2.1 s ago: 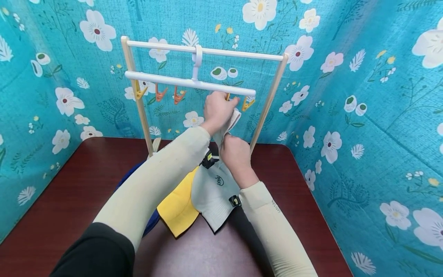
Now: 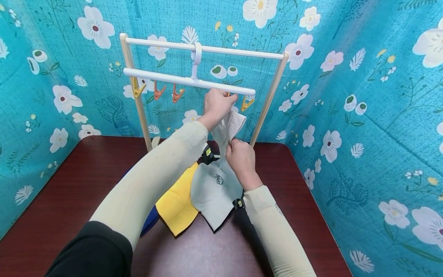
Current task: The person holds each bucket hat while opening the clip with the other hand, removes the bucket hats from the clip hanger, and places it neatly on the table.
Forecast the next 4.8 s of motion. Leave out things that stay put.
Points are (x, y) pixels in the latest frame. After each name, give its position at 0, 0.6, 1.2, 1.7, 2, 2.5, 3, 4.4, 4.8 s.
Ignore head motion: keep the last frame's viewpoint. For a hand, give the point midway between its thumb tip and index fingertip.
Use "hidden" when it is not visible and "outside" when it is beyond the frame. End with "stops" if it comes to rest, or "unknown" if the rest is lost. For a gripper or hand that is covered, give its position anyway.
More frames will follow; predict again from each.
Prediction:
beige bucket hat: (228, 129) (229, 130) (228, 133) (230, 134) (233, 135) (240, 138) (248, 137) (266, 138) (269, 139)
right hand: (234, 148) (236, 150) (238, 154) (241, 152) (245, 155) (254, 159) (261, 157) (280, 161) (282, 161)

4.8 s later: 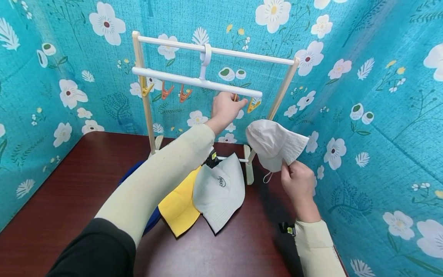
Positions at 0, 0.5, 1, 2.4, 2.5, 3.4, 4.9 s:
beige bucket hat: (276, 144) (277, 145) (277, 146) (279, 150) (279, 150) (276, 152) (269, 155)
left hand: (247, 103) (247, 103) (244, 98) (228, 123) (225, 126) (196, 145) (190, 169)

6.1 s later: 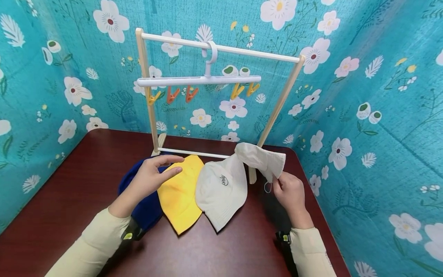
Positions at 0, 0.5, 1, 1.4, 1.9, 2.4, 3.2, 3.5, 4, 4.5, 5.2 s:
beige bucket hat: (262, 159) (256, 165) (254, 169) (251, 172) (249, 174) (248, 177) (247, 179) (246, 180) (247, 182) (246, 184) (246, 186)
right hand: (277, 177) (273, 180) (271, 185) (269, 188) (268, 195) (268, 199) (266, 203) (265, 204) stops

